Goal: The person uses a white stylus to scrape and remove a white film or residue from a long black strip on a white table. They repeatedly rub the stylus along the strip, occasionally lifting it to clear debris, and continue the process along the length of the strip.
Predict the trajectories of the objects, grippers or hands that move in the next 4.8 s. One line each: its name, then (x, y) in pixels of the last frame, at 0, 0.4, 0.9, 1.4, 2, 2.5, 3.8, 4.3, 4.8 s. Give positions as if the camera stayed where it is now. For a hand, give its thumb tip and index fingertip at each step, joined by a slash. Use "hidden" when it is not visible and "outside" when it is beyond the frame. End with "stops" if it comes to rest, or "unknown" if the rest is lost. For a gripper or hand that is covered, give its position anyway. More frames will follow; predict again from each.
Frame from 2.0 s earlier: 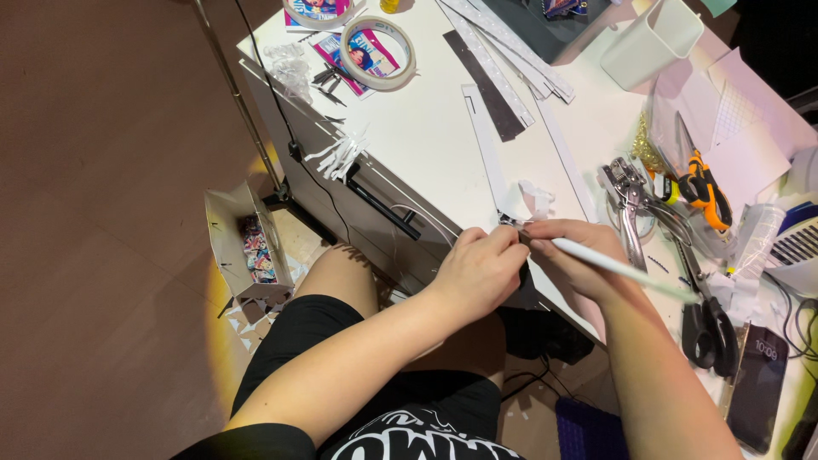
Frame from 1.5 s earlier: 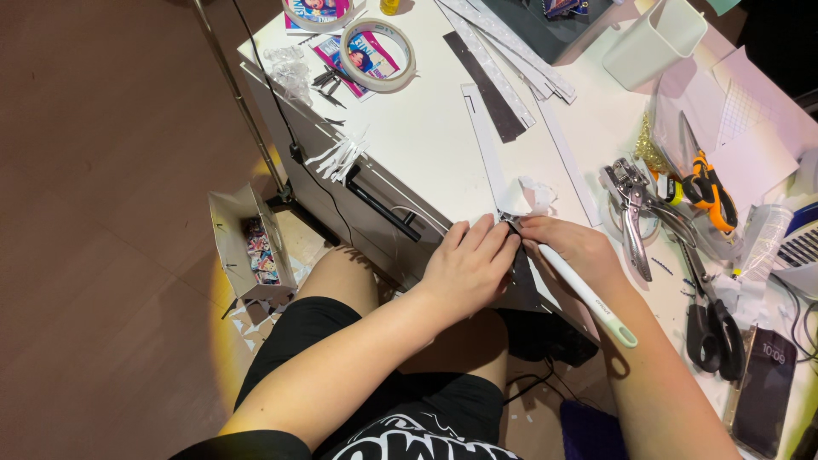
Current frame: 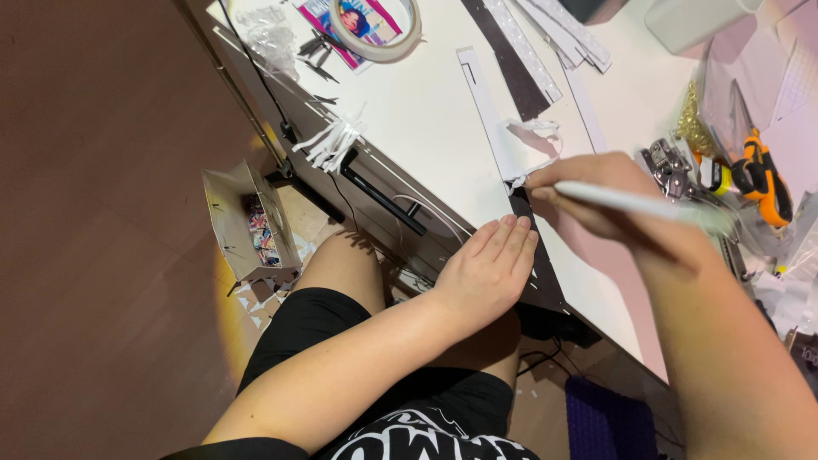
white-handled scraper stylus: (620, 201) (633, 101) (601, 278) (574, 267) (562, 254) (646, 143) (593, 323) (591, 294) (588, 283)
long black strip with peeling white film: (515, 189) (514, 189) (511, 191) (512, 186) (511, 172) (513, 186) (524, 208) stops
left hand: (524, 255)/(534, 234) (523, 248)/(531, 237) (524, 255)/(529, 238) (527, 255)/(533, 236) (526, 256)/(534, 236) (540, 271)/(535, 238) (506, 181)/(513, 162) (522, 277)/(535, 240) (525, 253)/(534, 243)
right hand: (540, 188)/(535, 185) (578, 132)/(572, 134) (542, 246)/(531, 235) (538, 223)/(529, 212) (524, 201)/(513, 197) (563, 129)/(560, 124) (548, 271)/(541, 266) (553, 246)/(545, 238) (553, 233)/(542, 232)

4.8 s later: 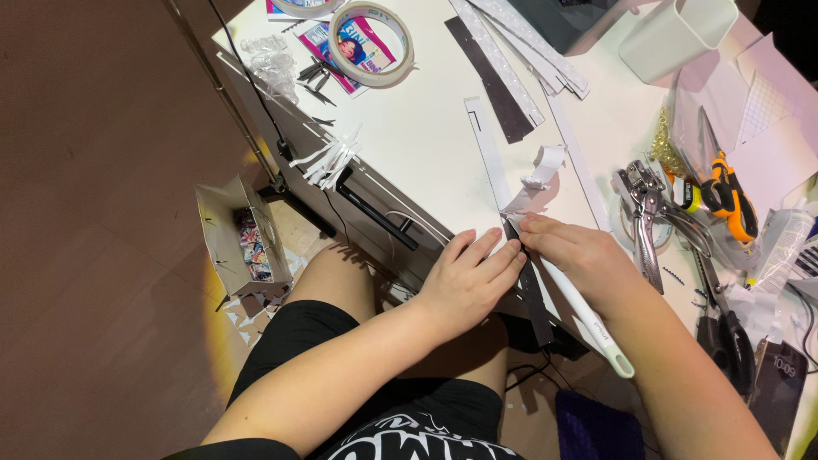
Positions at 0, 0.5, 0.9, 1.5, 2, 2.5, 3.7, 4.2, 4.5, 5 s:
white-handled scraper stylus: (571, 295) (622, 196) (581, 296) (561, 300) (566, 294) (570, 288) (577, 294) (571, 296) (574, 278) (571, 294)
right hand: (537, 247)/(527, 247) (544, 210)/(541, 207) (532, 263)/(519, 256) (517, 254)/(515, 244) (529, 255)/(519, 241) (531, 248)/(518, 243) (531, 254)/(518, 251) (527, 253)/(516, 247) (531, 244)/(519, 236) (533, 255)/(521, 246)

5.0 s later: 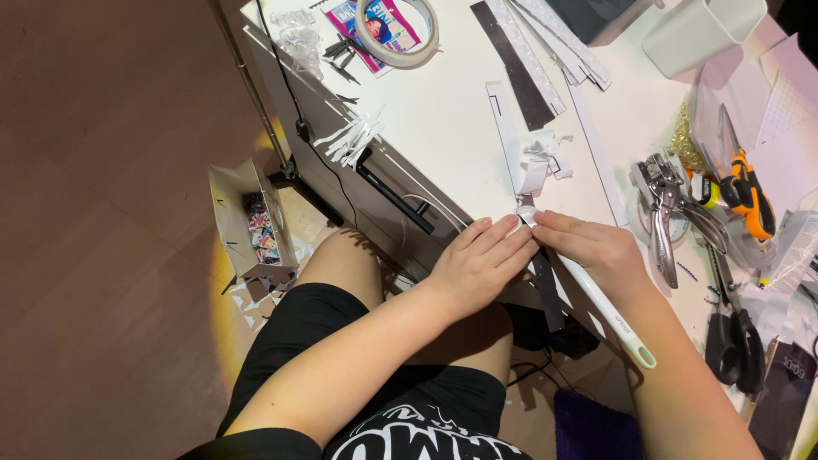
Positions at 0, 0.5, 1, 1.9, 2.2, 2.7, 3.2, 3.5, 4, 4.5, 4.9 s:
white-handled scraper stylus: (587, 284) (588, 284) (616, 250) (582, 267) (574, 267) (641, 171) (595, 267) (580, 269) (578, 258) (574, 253) (574, 170)
right hand: (549, 243)/(538, 234) (551, 241)/(537, 237) (556, 220)/(545, 211) (543, 217)/(533, 213) (543, 215)/(528, 212) (564, 176)/(557, 169) (540, 231)/(535, 223) (539, 228)/(534, 219) (539, 210)/(532, 210) (537, 201)/(529, 198) (516, 146)/(508, 138)

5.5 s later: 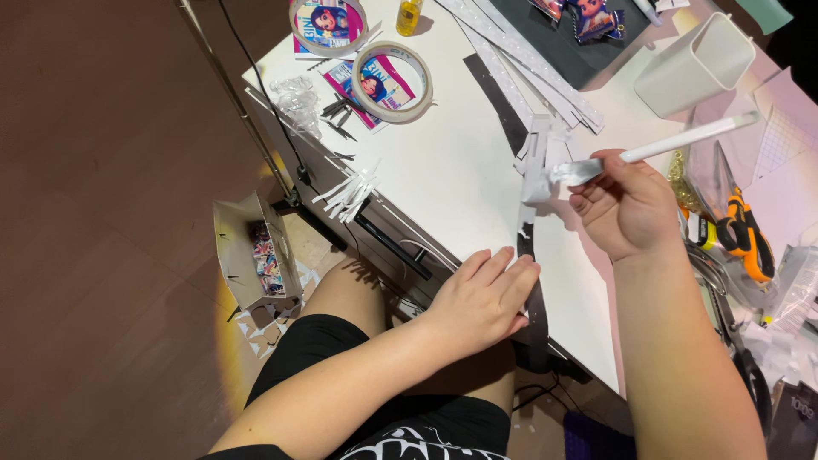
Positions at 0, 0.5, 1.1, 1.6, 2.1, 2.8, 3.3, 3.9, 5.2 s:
white-handled scraper stylus: (649, 151) (634, 309) (585, 320) (579, 293) (595, 311) (605, 238) (588, 304) (570, 296) (590, 298)
long black strip with peeling white film: (525, 243) (520, 252) stops
left hand: (521, 317)/(533, 268) (530, 307)/(537, 286) (528, 311)/(535, 289) (533, 302)/(537, 288) (534, 301)/(532, 290) (533, 298)/(533, 286) (533, 294)/(530, 294) (534, 299)/(536, 290) (529, 294)/(533, 293)
right hand: (608, 159)/(599, 160) (570, 278)/(560, 270) (540, 281)/(532, 279) (529, 250)/(522, 249) (542, 262)/(524, 255) (524, 227)/(526, 223) (556, 271)/(536, 260) (530, 255)/(525, 252) (536, 264)/(528, 258)

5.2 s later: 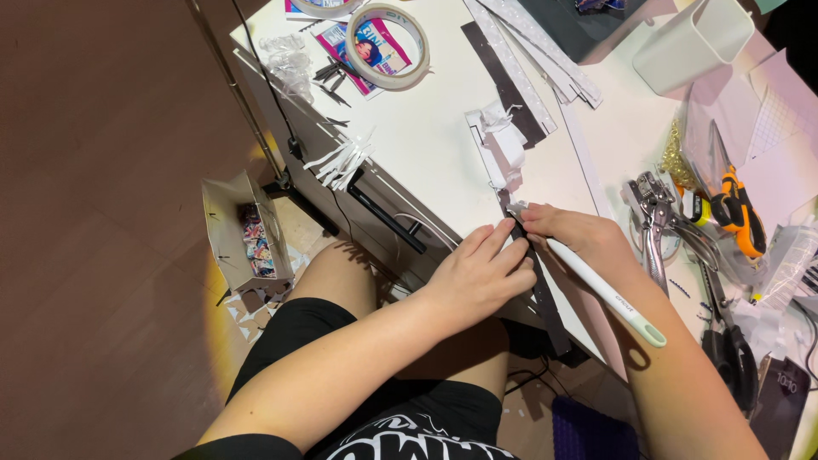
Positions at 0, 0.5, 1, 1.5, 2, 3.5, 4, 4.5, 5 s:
white-handled scraper stylus: (585, 272) (626, 190) (580, 275) (570, 256) (622, 213) (579, 259) (558, 256) (593, 206) (640, 215)
left hand: (525, 266)/(529, 266) (528, 266)/(527, 266) (524, 264)/(526, 267) (529, 266)/(528, 267) (528, 268)/(526, 267) (529, 264)/(527, 265) (531, 261)/(526, 266) (530, 260)/(524, 262) (527, 294)/(546, 244)
right hand: (533, 239)/(524, 232) (535, 187)/(535, 181) (533, 241)/(527, 231) (530, 218)/(518, 218) (537, 199)/(537, 191) (535, 222)/(520, 221) (522, 215)/(512, 209) (514, 190)/(511, 183) (553, 207)/(549, 196)

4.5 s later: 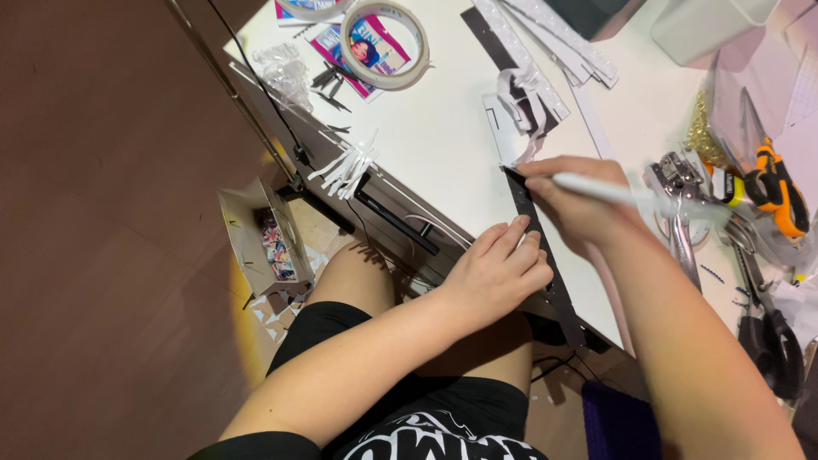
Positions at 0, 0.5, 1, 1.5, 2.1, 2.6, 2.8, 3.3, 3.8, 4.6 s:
white-handled scraper stylus: (611, 193) (662, 200) (619, 312) (622, 292) (618, 323) (696, 319) (637, 299) (583, 274) (583, 269) (653, 151)
long black strip with peeling white film: (529, 217) (535, 225) (532, 229) (442, 196) (531, 215) (523, 218) (524, 225) (528, 236) (523, 226) (520, 222)
left hand: (545, 255)/(539, 257) (544, 289)/(561, 237) (555, 294)/(545, 229) (499, 251)/(489, 210) (572, 137)/(543, 126) (537, 270)/(525, 211) (521, 291)/(533, 231) (524, 257)/(536, 240) (529, 255)/(532, 241) (526, 250)/(529, 237)
right hand: (525, 181)/(522, 173) (567, 196)/(563, 185) (554, 269)/(553, 260) (554, 253)/(556, 245) (558, 271)/(559, 265) (603, 271)/(602, 260) (568, 258)/(565, 250) (545, 230)/(535, 228) (534, 226)/(527, 222) (567, 148)/(568, 147)

